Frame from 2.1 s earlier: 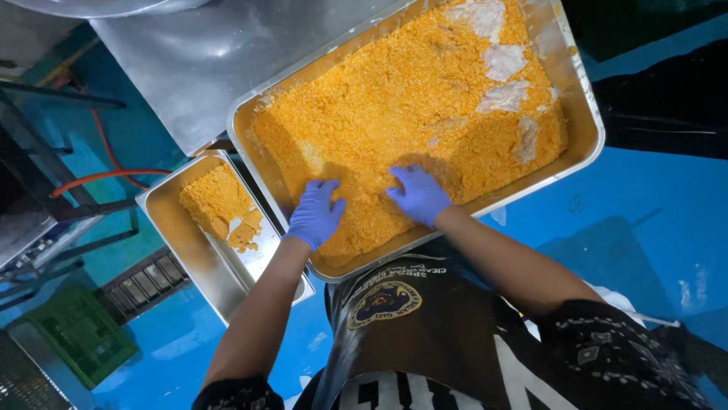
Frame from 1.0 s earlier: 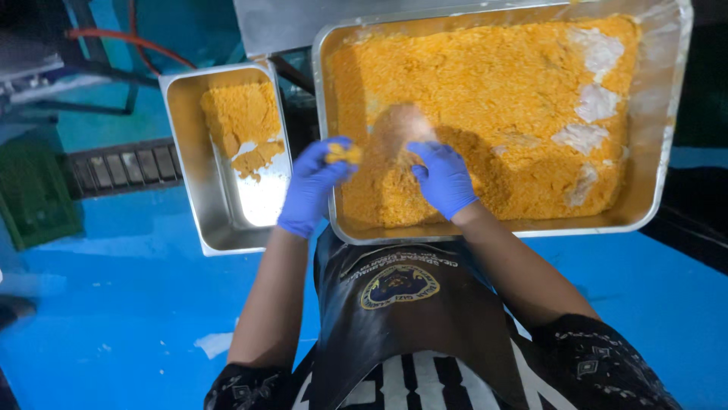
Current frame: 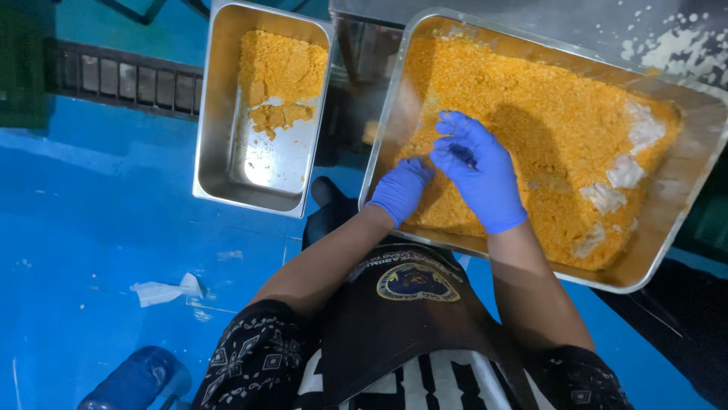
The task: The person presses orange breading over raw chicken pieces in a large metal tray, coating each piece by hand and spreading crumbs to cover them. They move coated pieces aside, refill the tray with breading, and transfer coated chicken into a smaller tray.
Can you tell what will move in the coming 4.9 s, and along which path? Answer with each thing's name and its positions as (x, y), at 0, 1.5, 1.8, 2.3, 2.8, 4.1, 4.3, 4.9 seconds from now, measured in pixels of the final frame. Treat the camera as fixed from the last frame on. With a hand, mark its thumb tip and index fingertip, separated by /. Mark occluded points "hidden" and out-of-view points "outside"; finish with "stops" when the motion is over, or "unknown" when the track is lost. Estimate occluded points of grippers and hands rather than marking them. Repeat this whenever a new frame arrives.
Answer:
orange breadcrumbs: (529, 142) (533, 169) (507, 153) (518, 159) (514, 148) (506, 150) (512, 148) (516, 148)
left hand: (420, 179)/(428, 173) (577, 143)/(592, 118) (445, 139)/(446, 106) (472, 201)/(470, 172) (424, 155)/(418, 120) (448, 180)/(439, 175) (441, 176)/(446, 180) (453, 131)/(442, 129)
right hand: (441, 159)/(448, 126) (629, 175)/(616, 159) (473, 197)/(483, 187) (498, 187)/(477, 171) (481, 211)/(476, 204) (583, 202)/(540, 206) (600, 199)/(556, 186) (617, 160)/(575, 140)

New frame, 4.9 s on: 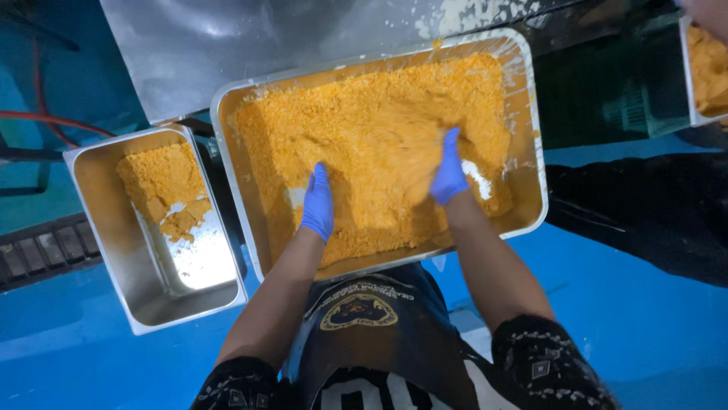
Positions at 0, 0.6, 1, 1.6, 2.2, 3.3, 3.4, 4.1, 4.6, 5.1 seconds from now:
orange breadcrumbs: (375, 154) (373, 159) (373, 159) (377, 163) (370, 159) stops
left hand: (319, 164)/(318, 163) (286, 131)/(268, 118) (339, 112)/(334, 123) (324, 97)/(308, 99) (291, 165)/(264, 145) (304, 127)/(314, 126) (310, 127)/(321, 128) (319, 89)/(322, 92) (292, 197)/(274, 181) (317, 181)/(328, 180)
right hand: (457, 125)/(426, 121) (503, 91)/(474, 94) (404, 122)/(390, 133) (428, 76)/(433, 81) (461, 168)/(461, 171) (424, 114)/(408, 121) (412, 123)/(400, 126) (381, 76)/(370, 88) (438, 162)/(436, 174) (412, 153)/(376, 160)

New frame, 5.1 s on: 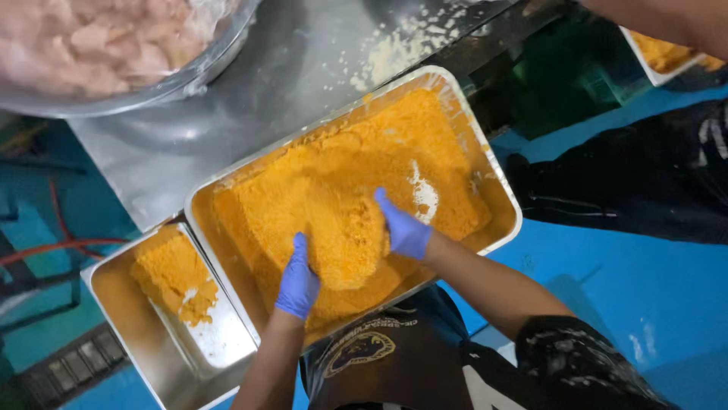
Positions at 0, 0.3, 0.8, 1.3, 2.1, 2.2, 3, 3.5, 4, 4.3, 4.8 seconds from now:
left hand: (302, 241)/(315, 235) (308, 288)/(287, 272) (292, 264)/(295, 255) (283, 193)/(291, 203) (278, 189)/(294, 203) (274, 208)/(280, 211) (321, 230)/(322, 240) (332, 266)/(315, 264) (268, 215)/(245, 205) (294, 180)/(294, 188) (273, 173)/(257, 168)
right hand: (379, 194)/(350, 208) (398, 225)/(403, 230) (383, 215)/(374, 225) (325, 173)/(344, 175) (316, 173)/(322, 182) (350, 187)/(345, 191) (383, 190)/(367, 201) (380, 219)/(362, 245) (405, 143)/(409, 133) (357, 155)/(362, 161) (370, 114)/(373, 118)

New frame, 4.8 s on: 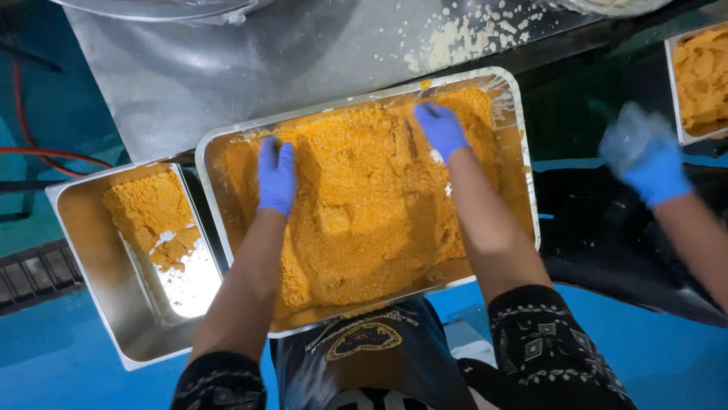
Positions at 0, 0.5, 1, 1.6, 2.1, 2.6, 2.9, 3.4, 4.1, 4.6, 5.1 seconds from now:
orange breadcrumbs: (358, 199) (355, 203) (364, 197) (365, 178) (362, 191) (363, 202) (354, 196) (357, 204) (360, 191) (364, 192) (359, 186)
left hand: (292, 139)/(274, 129) (282, 204)/(268, 184) (326, 214)/(332, 208) (338, 220)/(320, 225) (289, 213)/(257, 197) (318, 187)/(318, 187) (285, 150)/(259, 136) (286, 214)/(263, 190) (300, 244)/(291, 225) (338, 221)/(348, 224) (316, 228)/(294, 206)
right hand: (412, 104)/(410, 107) (426, 164)/(431, 162) (394, 185)/(370, 197) (407, 205)/(399, 208) (456, 153)/(454, 151) (382, 169)/(377, 175) (395, 109)/(389, 109) (411, 178)/(417, 166) (422, 199)/(420, 202) (410, 204)/(363, 213) (409, 222)/(421, 199)

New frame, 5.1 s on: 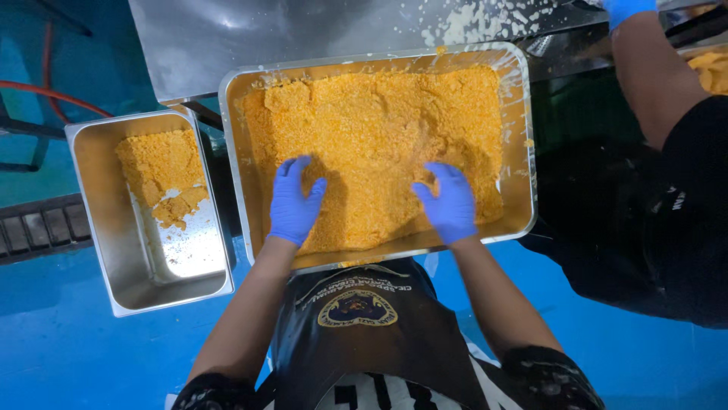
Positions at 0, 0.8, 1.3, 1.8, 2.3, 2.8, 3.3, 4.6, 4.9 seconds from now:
round breaded chicken piece: hidden (384, 171) (360, 162) (364, 161) (367, 160) (375, 160) (381, 159) (253, 170) (196, 206)
left hand: (324, 181)/(306, 157) (328, 208)/(307, 173) (309, 226)/(294, 200) (307, 225)/(295, 202) (305, 225)/(294, 207) (305, 227)/(296, 210) (306, 226)/(298, 210) (315, 227)/(317, 216) (315, 224)/(307, 206)
right hand: (413, 187)/(427, 167) (386, 182)/(390, 170) (383, 167)/(392, 134) (350, 203)/(350, 159) (360, 176)/(365, 152) (348, 199)/(354, 153) (366, 169)/(378, 153) (273, 169)/(274, 154) (360, 188)/(368, 156)

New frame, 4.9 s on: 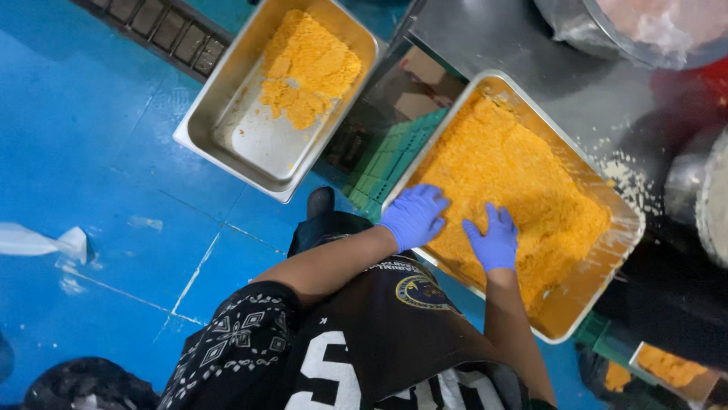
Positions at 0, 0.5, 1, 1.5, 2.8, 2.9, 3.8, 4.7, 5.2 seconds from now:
irregular breaded chicken piece: hidden (453, 193) (466, 205) (461, 197) (471, 208) (472, 197) (450, 228) (471, 226) (454, 206)
left hand: (442, 223)/(444, 205) (454, 202)/(450, 168) (433, 199)/(432, 176) (450, 187)/(445, 182) (452, 204)/(450, 195) (446, 210)/(444, 196) (431, 223)/(441, 206) (433, 221)/(443, 202) (433, 221)/(447, 201)
right hand: (465, 221)/(489, 204) (476, 202)/(458, 195) (483, 228)/(494, 221) (473, 205)/(491, 194) (484, 210)/(487, 201) (490, 202)/(492, 190) (430, 237)/(462, 207) (481, 239)/(490, 220) (456, 221)/(466, 195)

